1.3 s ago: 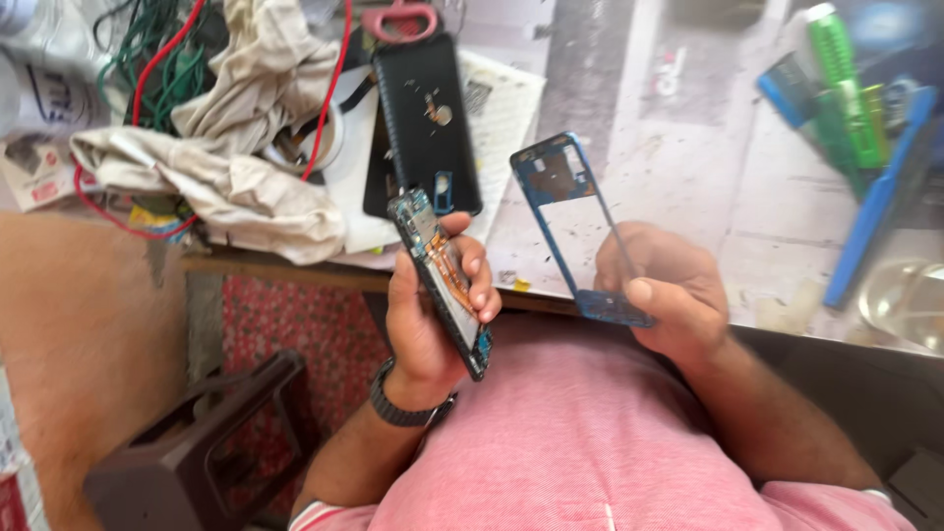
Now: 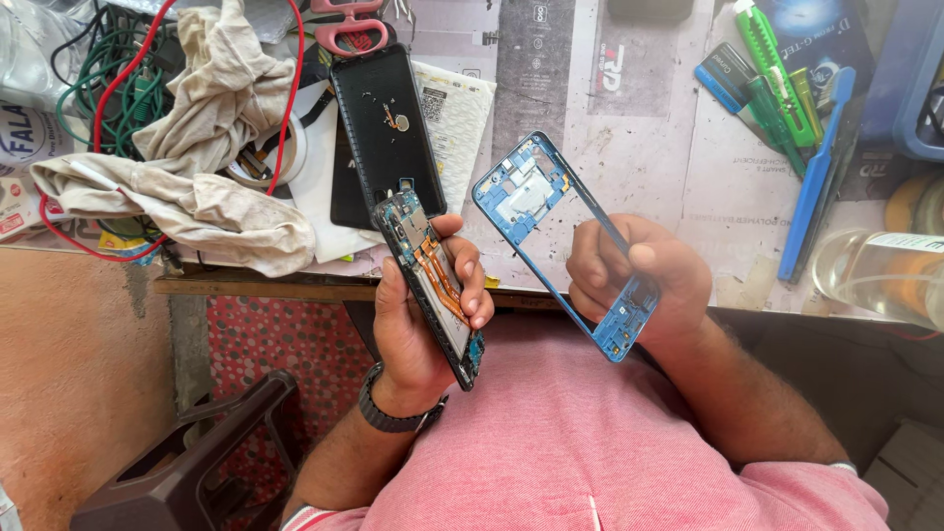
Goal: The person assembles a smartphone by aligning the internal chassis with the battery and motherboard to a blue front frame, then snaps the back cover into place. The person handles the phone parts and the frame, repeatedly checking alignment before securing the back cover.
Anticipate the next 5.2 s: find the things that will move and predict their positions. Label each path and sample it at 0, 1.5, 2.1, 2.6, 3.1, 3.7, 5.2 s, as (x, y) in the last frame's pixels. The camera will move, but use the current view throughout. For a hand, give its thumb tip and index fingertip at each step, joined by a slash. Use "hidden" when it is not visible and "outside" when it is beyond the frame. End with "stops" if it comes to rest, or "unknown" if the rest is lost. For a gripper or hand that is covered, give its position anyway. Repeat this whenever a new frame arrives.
opened smartphone body: (429, 289) (462, 289) (479, 290) (488, 293) (481, 294) (490, 293) (539, 239)
blue phone frame: (565, 245) (587, 284) (514, 268) (501, 275) (523, 268) (506, 277) (545, 232)
left hand: (376, 260)/(455, 218) (373, 254)/(500, 235) (400, 263)/(531, 203) (412, 276)/(533, 210) (399, 270)/(540, 212) (412, 271)/(540, 216) (489, 225)/(518, 216)
right hand: (654, 250)/(634, 279) (670, 362)/(661, 365) (515, 348)/(536, 347) (505, 353)/(526, 351) (524, 356)/(545, 353) (512, 360)/(534, 357) (599, 281)/(609, 261)

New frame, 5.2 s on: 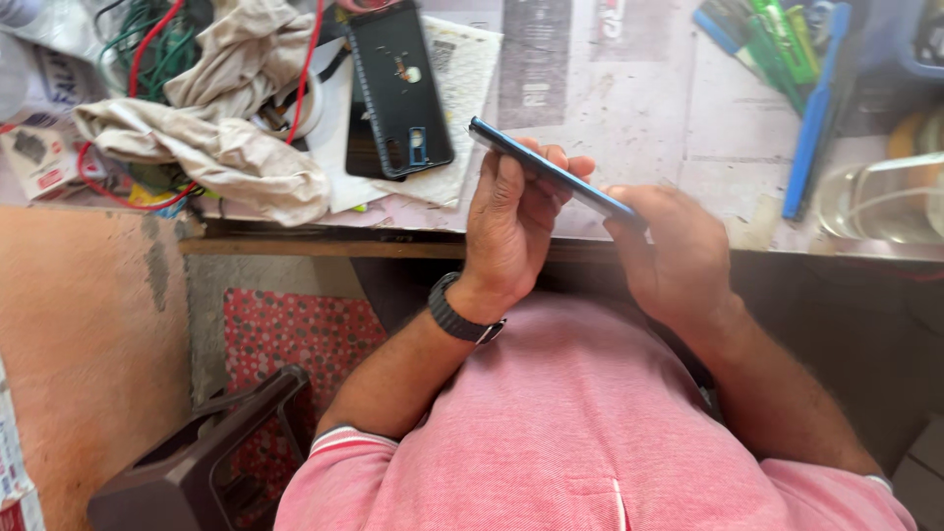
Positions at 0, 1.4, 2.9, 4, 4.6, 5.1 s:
opened smartphone body: (552, 176) (527, 200) (498, 168) (492, 174) (490, 167) (505, 168)
blue phone frame: (558, 168) (591, 149) (548, 158) (557, 157) (573, 148) (579, 148)
left hand: (506, 160)/(532, 157) (518, 223)/(548, 126) (482, 179)/(528, 119) (464, 186)/(527, 121) (460, 187)/(524, 112) (484, 187)/(534, 112)
right hand: (609, 216)/(618, 193) (671, 190)/(630, 175) (627, 165)/(588, 188) (635, 167)/(597, 187) (652, 169)/(616, 185) (657, 167)/(618, 187)

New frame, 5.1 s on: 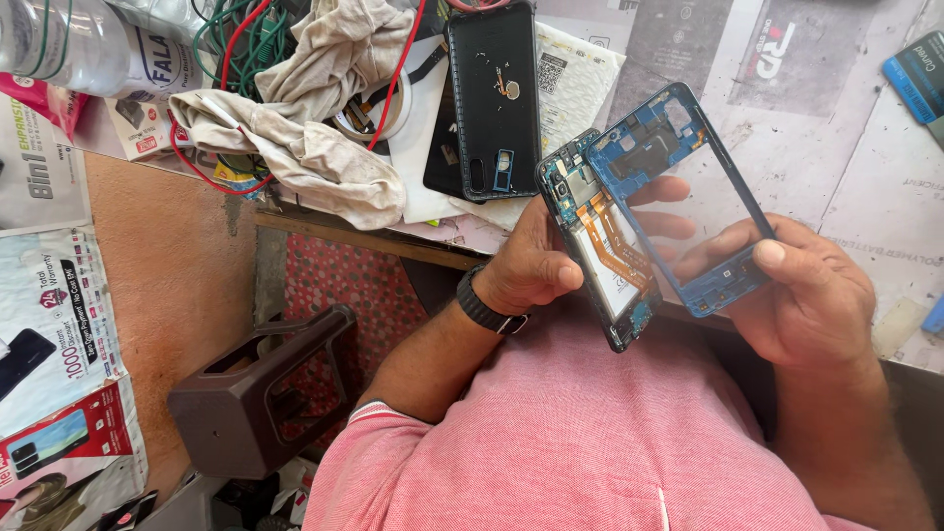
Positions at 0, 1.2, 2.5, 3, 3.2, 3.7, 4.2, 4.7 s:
blue phone frame: (684, 199) (682, 207) (678, 209) (681, 207) (681, 209) (673, 208) (666, 209) (662, 210)
right hand: (775, 250)/(718, 253) (773, 257)/(712, 253) (770, 258)/(704, 265) (773, 259)/(710, 261) (774, 257)/(710, 261) (770, 253)/(708, 260) (755, 253)/(696, 258) (752, 254)/(694, 260)

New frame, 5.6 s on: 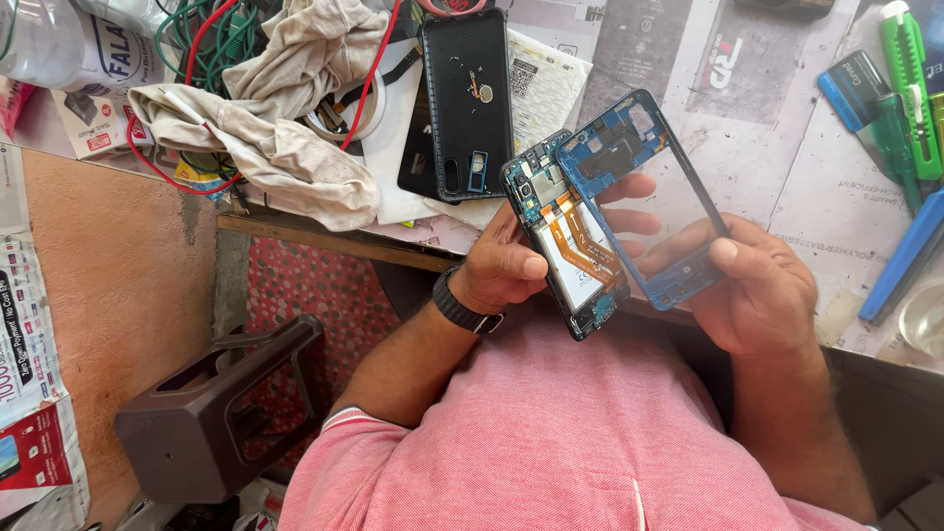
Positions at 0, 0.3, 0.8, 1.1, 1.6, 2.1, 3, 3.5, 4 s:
opened smartphone body: (565, 235) (568, 234) (558, 232) (571, 229) (588, 216) (593, 223) (599, 236) (606, 223) (599, 197)
blue phone frame: (646, 199) (649, 201) (676, 185) (695, 184) (712, 164) stops
metal tweezers: (909, 268) (909, 268) (909, 268) (909, 268) (909, 268) hidden hidden hidden (870, 238)
left hand: (541, 266)/(615, 153) (545, 267)/(615, 160) (536, 261)/(603, 159) (551, 260)/(614, 160) (565, 237)/(637, 143) (558, 235)/(644, 150) (562, 258)/(669, 161) (569, 242)/(675, 140) (568, 212)/(655, 131)
right hand: (731, 245)/(672, 253) (734, 247)/(671, 248) (755, 238)/(709, 235) (738, 243)/(729, 218) (763, 258)/(804, 231) (935, 232)/(942, 228) outside (918, 238)/(910, 224) (819, 220)/(832, 198)

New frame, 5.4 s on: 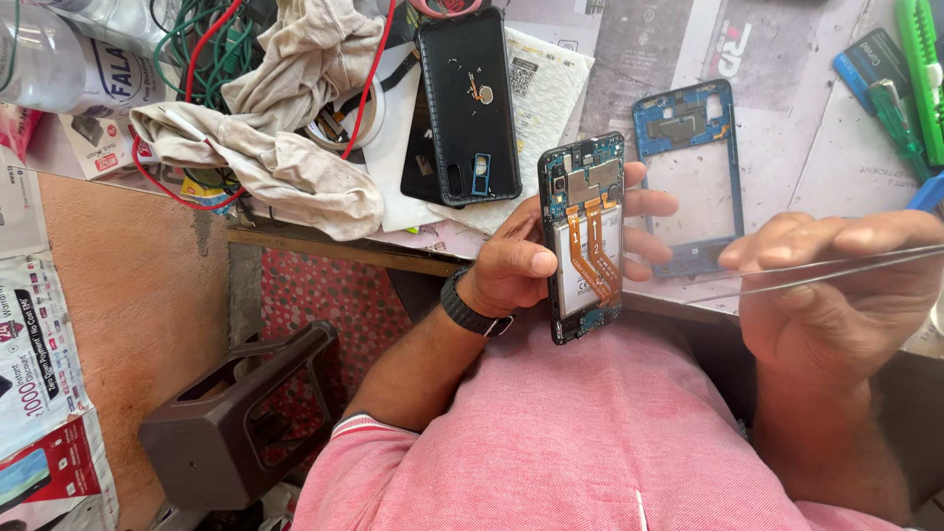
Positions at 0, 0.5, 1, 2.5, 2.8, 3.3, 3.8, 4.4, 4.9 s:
opened smartphone body: (581, 237) (593, 239) (606, 244) (592, 231) stops
metal tweezers: (833, 273) (792, 276) (771, 235) (868, 216) (766, 204) (760, 199) (741, 197) stops
left hand: (548, 263)/(633, 176) (566, 266)/(636, 175) (582, 264)/(649, 173) (571, 239)/(634, 171) (566, 241)/(637, 168) (569, 249)/(639, 164) stops
right hand: (802, 290)/(847, 247) (770, 292)/(812, 253) (706, 236)/(757, 220) (899, 231)/(827, 189) (773, 226)/(784, 200) (754, 215)/(785, 185) (717, 199)/(756, 188) (712, 192)/(745, 190) (710, 201)/(752, 187)

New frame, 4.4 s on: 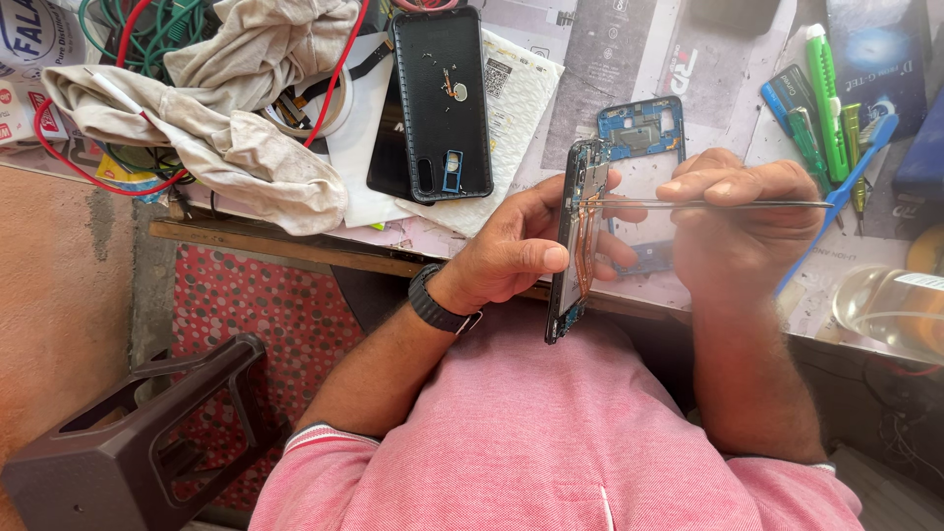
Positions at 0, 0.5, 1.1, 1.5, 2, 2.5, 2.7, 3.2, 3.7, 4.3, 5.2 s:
opened smartphone body: (578, 239) (577, 240) (575, 238) (577, 237) (591, 213) (614, 204) (619, 199) (623, 195) (596, 204) (554, 216) (550, 220)
blue phone frame: (643, 186) (643, 186) (643, 186) (643, 186) (643, 186) (643, 186) (643, 186) (643, 186) (643, 186) (643, 186) (620, 226)
metal tweezers: (711, 204) (712, 204) (709, 207) (734, 201) (721, 261) (709, 314) (737, 303) (761, 282) (723, 269) (716, 218) hidden
left hand: (559, 255)/(618, 172) (559, 255)/(618, 172) (558, 254)/(618, 172) (560, 255)/(615, 169) (607, 239)/(583, 149) (582, 211)/(584, 149) (583, 214)/(581, 151) (586, 214)/(579, 152) (586, 213)/(576, 151) (558, 199)/(569, 145) (518, 162)/(590, 151)
right hand: (682, 201)/(715, 199) (681, 209)/(722, 197) (680, 207)/(712, 207) (740, 214)/(771, 189) (608, 304)/(633, 272) (659, 289)/(675, 271) (671, 286)/(689, 266) (682, 279)/(688, 257) (657, 276)/(662, 253) (691, 215)/(713, 212) (608, 308)/(631, 277)

